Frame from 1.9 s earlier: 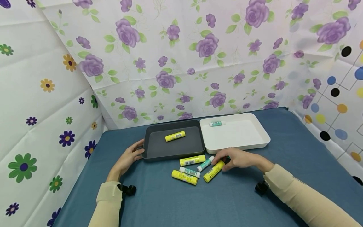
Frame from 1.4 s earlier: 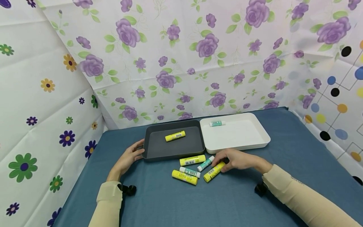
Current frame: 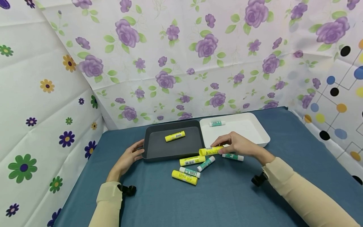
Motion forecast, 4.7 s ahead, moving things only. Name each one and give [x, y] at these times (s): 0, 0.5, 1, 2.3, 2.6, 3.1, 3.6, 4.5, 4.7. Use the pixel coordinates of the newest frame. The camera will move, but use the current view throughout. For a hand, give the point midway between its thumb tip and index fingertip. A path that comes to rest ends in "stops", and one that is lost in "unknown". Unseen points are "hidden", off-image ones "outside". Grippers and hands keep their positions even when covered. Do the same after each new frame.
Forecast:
yellow glue stick: [212, 151] [205, 138] [195, 129] [177, 129] [176, 131] [176, 136] [176, 139] [184, 149] [184, 149]
right hand: [211, 148] [206, 136] [196, 127] [180, 126] [179, 128] [178, 132] [179, 137] [185, 131] [186, 132]

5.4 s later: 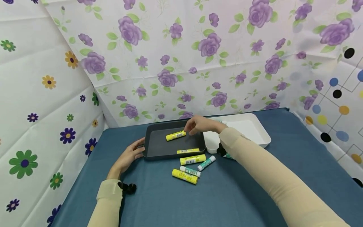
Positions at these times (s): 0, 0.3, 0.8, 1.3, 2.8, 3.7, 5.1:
green and white glue stick: [207, 163] [207, 163] [207, 163] [207, 163] [207, 163] [207, 165] [216, 145]
right hand: [185, 132] [187, 130] [197, 127] [206, 127] [210, 156] [208, 163] [215, 143]

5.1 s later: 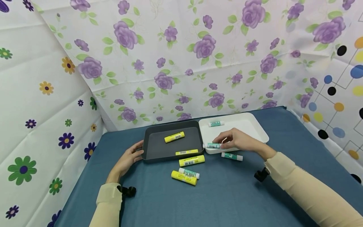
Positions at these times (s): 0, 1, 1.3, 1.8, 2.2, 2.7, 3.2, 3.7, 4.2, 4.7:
green and white glue stick: [214, 146] [227, 119] [229, 115] [230, 114] [231, 116] [233, 120] stops
right hand: [213, 144] [227, 118] [229, 115] [229, 113] [231, 114] [233, 119] [233, 121] [235, 121] [235, 117] [233, 114]

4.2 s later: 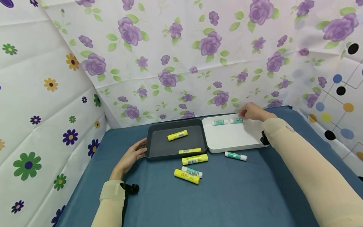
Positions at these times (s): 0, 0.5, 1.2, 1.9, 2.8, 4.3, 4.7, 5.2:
right hand: [239, 116] [237, 113] [238, 114] [240, 125] [241, 143] [236, 156] [236, 156] [238, 150]

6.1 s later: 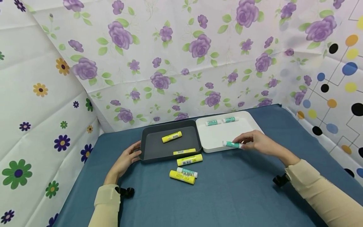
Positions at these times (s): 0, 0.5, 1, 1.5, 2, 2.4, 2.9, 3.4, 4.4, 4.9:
green and white glue stick: [233, 144] [234, 142] [236, 140] [237, 136] [233, 128] [231, 119] [226, 116] [220, 121] [218, 126] [218, 125]
right hand: [232, 143] [233, 141] [235, 139] [236, 135] [234, 127] [231, 118] [226, 115] [220, 118] [219, 125] [219, 120]

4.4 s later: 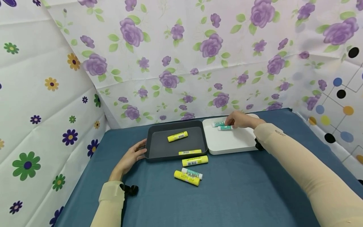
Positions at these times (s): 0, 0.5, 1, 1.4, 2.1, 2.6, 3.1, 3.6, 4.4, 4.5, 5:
right hand: [226, 126] [227, 122] [224, 119] [228, 122] [230, 130] [226, 139] [219, 145] [208, 155] [194, 173] [193, 174] [192, 177]

